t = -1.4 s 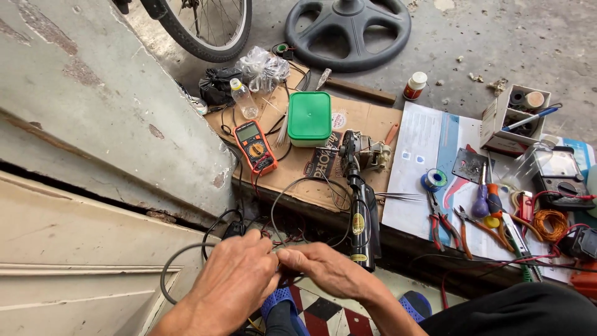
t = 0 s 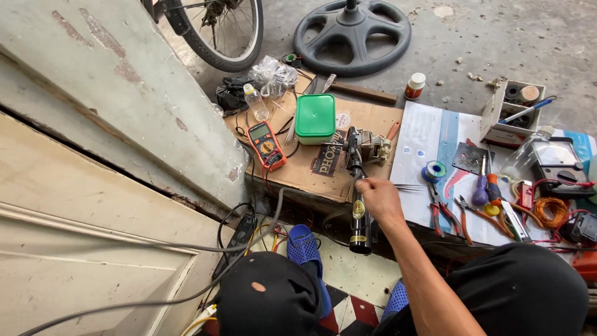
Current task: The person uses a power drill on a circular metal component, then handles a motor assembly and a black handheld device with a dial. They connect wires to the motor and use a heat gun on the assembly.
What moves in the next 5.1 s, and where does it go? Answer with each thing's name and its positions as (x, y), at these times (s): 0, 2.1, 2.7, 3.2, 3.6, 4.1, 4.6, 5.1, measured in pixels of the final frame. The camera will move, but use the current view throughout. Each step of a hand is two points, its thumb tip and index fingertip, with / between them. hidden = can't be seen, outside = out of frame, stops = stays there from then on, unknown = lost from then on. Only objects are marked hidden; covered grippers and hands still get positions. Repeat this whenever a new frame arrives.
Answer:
fan motor assembly with black stand: (362, 157) (361, 152) (361, 152) (361, 152) (361, 152) (361, 152) (361, 152) (375, 150)
gray power cord with plug: (219, 275) (243, 174) (244, 265) (254, 218) (263, 205) (267, 224) (304, 151) (304, 151)
left hand: (77, 197)/(70, 155) (224, 194)/(226, 192) (179, 227)/(211, 235) (175, 206)/(202, 198) (245, 202)/(250, 197) (255, 218)/(257, 227) (351, 148)/(351, 147) (377, 141)/(374, 140)
right hand: (361, 180)/(358, 186) (382, 49)/(385, 56) (243, 228)/(254, 224) (251, 220)/(244, 197) (267, 213)/(267, 181) (393, 177)/(402, 172) (401, 163)/(402, 162) (393, 151)/(390, 149)

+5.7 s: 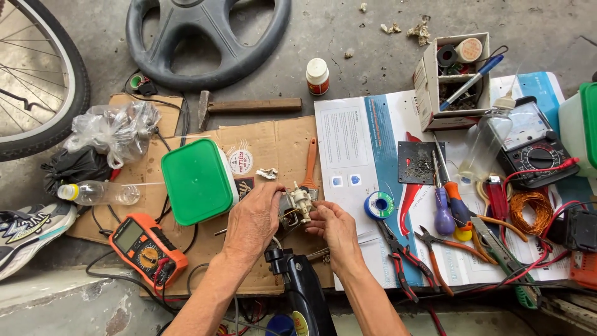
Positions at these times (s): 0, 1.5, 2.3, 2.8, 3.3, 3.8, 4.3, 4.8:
fan motor assembly with black stand: (293, 209) (276, 264) (267, 263) (261, 270) (258, 273) (243, 277) (238, 274) (238, 274)
left hand: (279, 194)/(283, 192) (264, 268)/(268, 259) (248, 265)/(256, 261) (247, 266)/(251, 263) (249, 268)/(251, 265) (233, 273)/(238, 268) (194, 291)/(194, 274) (216, 288)/(206, 269)
right hand: (320, 208)/(313, 205) (304, 274)/(297, 261) (288, 252)/(288, 241) (282, 248)/(281, 243) (273, 250)/(273, 244) (254, 263)/(255, 258) (256, 260)/(260, 255) (257, 258)/(263, 255)

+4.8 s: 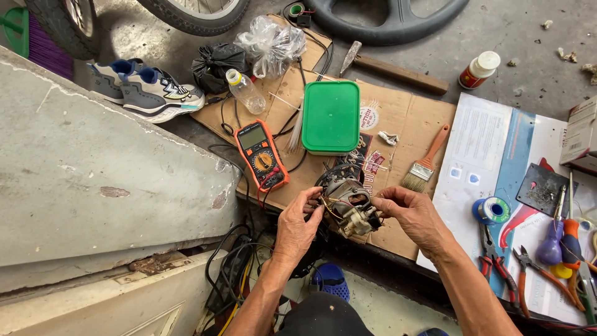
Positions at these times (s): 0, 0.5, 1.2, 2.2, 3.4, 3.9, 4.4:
fan motor assembly with black stand: (348, 205) (351, 207) (353, 209) (357, 210) (359, 205) stops
left hand: (322, 209)/(321, 189) (344, 209)/(343, 196) (350, 201)/(347, 199) (352, 199)/(353, 197) (360, 200)/(359, 200) (364, 197)/(362, 197) (364, 197)/(364, 195)
right hand: (373, 199)/(374, 200) (371, 195)/(368, 196) (380, 206)/(369, 192) (382, 207)/(364, 194) (396, 212)/(390, 196) (376, 215)/(375, 203) (375, 215)/(372, 204)

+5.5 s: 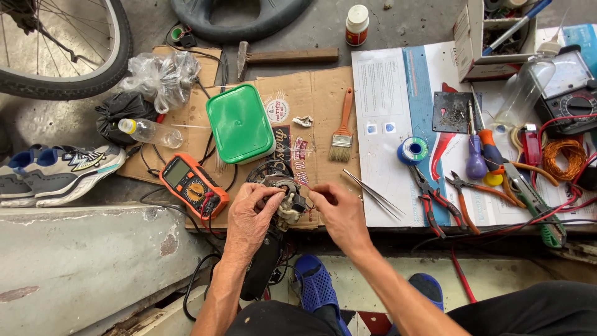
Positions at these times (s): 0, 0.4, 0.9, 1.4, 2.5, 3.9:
fan motor assembly with black stand: (286, 200) (281, 201) (278, 203) stops
left hand: (280, 193)/(282, 192) (270, 193)/(267, 178) (267, 198)/(269, 188) (268, 200)/(268, 193) (264, 189)/(265, 185) (262, 186)/(266, 186)
right hand: (308, 197)/(309, 191) (294, 191)/(288, 188) (293, 193)/(286, 194) (293, 191)/(287, 189) (277, 188)/(276, 183) (273, 186)/(274, 182)

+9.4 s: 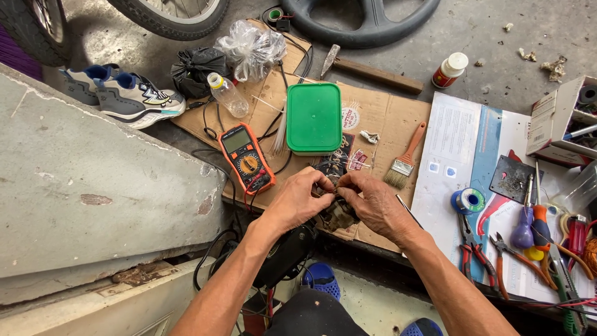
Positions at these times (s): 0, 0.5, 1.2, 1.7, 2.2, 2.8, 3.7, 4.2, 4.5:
right hand: (341, 192)/(339, 188) (341, 190)/(340, 186) (346, 185)/(338, 185) (344, 189)/(338, 191) (342, 191)/(338, 193) (342, 194)/(340, 196) (343, 196)/(351, 196) (344, 197)/(344, 191) (344, 196)/(343, 189)

